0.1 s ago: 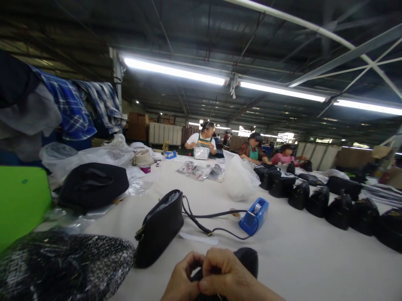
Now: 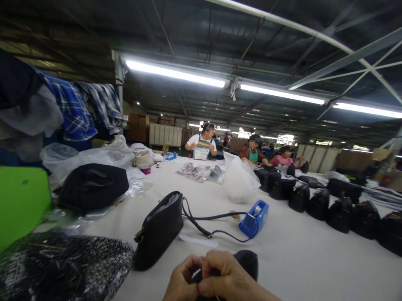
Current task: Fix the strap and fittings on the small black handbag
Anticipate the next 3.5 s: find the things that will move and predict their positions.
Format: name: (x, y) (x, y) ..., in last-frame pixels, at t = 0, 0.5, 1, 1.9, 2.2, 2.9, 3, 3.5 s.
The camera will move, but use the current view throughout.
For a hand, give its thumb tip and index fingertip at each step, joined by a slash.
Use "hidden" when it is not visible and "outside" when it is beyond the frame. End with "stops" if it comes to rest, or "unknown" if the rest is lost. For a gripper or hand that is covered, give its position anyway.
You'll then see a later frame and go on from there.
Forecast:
small black handbag: (232, 276) (233, 276) (224, 294) outside outside outside outside outside
right hand: (201, 297)/(210, 287) (204, 297)/(210, 288) (202, 299)/(212, 290) (213, 273)/(212, 270) outside/(221, 294) (218, 283)/(211, 286) (219, 283)/(214, 289) (211, 284)/(202, 285)

